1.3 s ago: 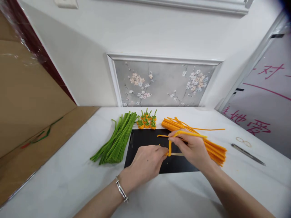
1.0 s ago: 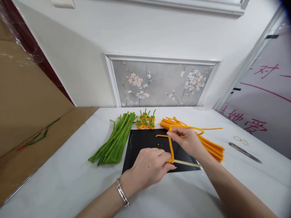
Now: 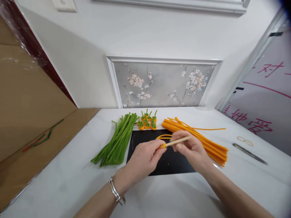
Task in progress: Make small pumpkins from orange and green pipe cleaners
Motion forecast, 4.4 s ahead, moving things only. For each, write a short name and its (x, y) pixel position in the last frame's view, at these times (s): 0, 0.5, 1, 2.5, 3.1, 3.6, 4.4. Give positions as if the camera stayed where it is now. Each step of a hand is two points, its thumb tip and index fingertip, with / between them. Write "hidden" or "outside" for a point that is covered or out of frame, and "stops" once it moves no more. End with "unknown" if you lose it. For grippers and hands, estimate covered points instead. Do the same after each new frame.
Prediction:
wooden stick: (167, 145) (156, 131) (158, 135) (160, 137) (159, 136) (165, 145) (171, 147)
left hand: (164, 148)/(165, 155) (153, 137)/(156, 132) (153, 140)/(155, 138) (154, 141)/(159, 137) (153, 140)/(157, 138) (157, 147)/(159, 151) (161, 150)/(166, 142)
right hand: (175, 146)/(172, 137) (166, 151)/(164, 157) (170, 151)/(168, 153) (168, 159)/(169, 159) (168, 158)/(169, 160) (170, 138)/(167, 142) (171, 143)/(172, 147)

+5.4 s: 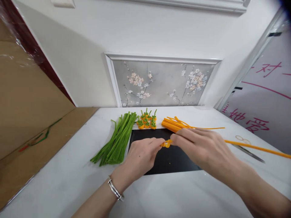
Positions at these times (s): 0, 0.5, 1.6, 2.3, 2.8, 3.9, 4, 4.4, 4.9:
wooden stick: (165, 145) (172, 147) (162, 138) (168, 146) (170, 148) (171, 149) (171, 149) (169, 149) (168, 144)
orange pipe cleaner: (168, 144) (168, 144) (162, 142) (166, 146) (165, 147) (167, 147) (167, 147) (166, 146) (164, 145)
left hand: (159, 146)/(164, 146) (160, 149)/(167, 143) (159, 143)/(163, 143) (162, 148)/(162, 149) (163, 149)/(165, 144) (162, 151)/(162, 153) (167, 155)/(162, 152) (165, 151)/(161, 155) (162, 146)/(165, 142)
right hand: (181, 139)/(174, 143) (169, 133)/(171, 137) (169, 152)/(166, 152) (173, 139)/(170, 140) (169, 140)/(170, 144) (170, 138)/(169, 142) unknown

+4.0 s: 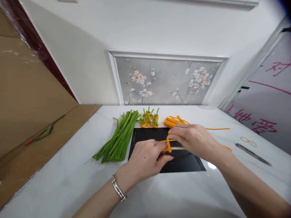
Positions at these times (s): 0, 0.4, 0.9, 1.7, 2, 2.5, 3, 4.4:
wooden stick: (173, 148) (172, 149) (170, 143) (168, 144) (170, 147) (171, 146) (163, 137) (170, 142)
left hand: (169, 154)/(164, 152) (167, 151)/(163, 154) (164, 145)/(168, 141) (162, 148)/(160, 147) (165, 150)/(159, 151) (166, 148)/(165, 143) (158, 141)/(161, 140) (164, 146)/(166, 144)

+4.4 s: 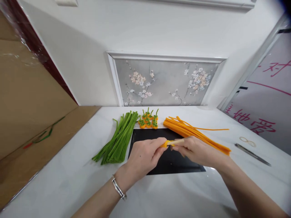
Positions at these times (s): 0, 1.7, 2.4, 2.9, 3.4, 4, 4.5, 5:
wooden stick: (169, 143) (172, 146) (166, 145) (173, 153) (171, 146) (166, 142) (171, 148) (170, 146)
orange pipe cleaner: (165, 144) (169, 148) (165, 150) (170, 150) (166, 147) (165, 147) (168, 146) (165, 146)
left hand: (164, 147)/(166, 145) (167, 149)/(170, 147) (162, 148)/(162, 149) (167, 155)/(163, 157) (164, 149)/(166, 147) (161, 146)/(160, 146) (166, 152)/(162, 152) (165, 149)/(165, 146)
right hand: (174, 147)/(176, 155) (176, 151)/(179, 157) (177, 152)/(180, 161) (174, 135)/(173, 139) (174, 152)/(181, 160) (174, 154)/(180, 161) (174, 134)/(171, 135) (172, 149)/(176, 156)

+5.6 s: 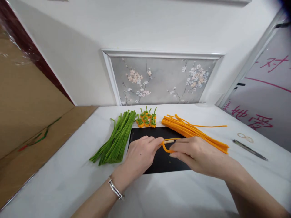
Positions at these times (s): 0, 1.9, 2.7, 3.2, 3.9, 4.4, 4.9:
wooden stick: (166, 142) (171, 147) (168, 140) (168, 145) (171, 147) (165, 139) (168, 146)
left hand: (159, 144)/(162, 143) (167, 151)/(162, 149) (162, 145)/(165, 138) (164, 148)/(163, 146) (167, 150)/(165, 151) (161, 143)/(163, 139) (166, 149)/(166, 145)
right hand: (171, 154)/(177, 161) (174, 138)/(172, 142) (171, 156)/(182, 163) (175, 143)/(172, 148) (171, 142)/(174, 149) (172, 153)/(180, 162) (174, 142)/(173, 146)

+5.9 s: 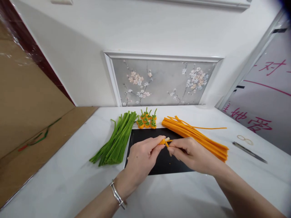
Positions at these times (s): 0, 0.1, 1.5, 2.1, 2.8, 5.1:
left hand: (162, 145)/(166, 139) (160, 144)/(164, 138) (164, 141)/(164, 151) (170, 147)/(165, 162) (168, 148)/(174, 150) unknown
right hand: (171, 149)/(178, 159) (172, 149)/(177, 159) (170, 140)/(168, 146) (169, 146)/(169, 141) (169, 145)/(170, 144) (180, 129)/(180, 130)

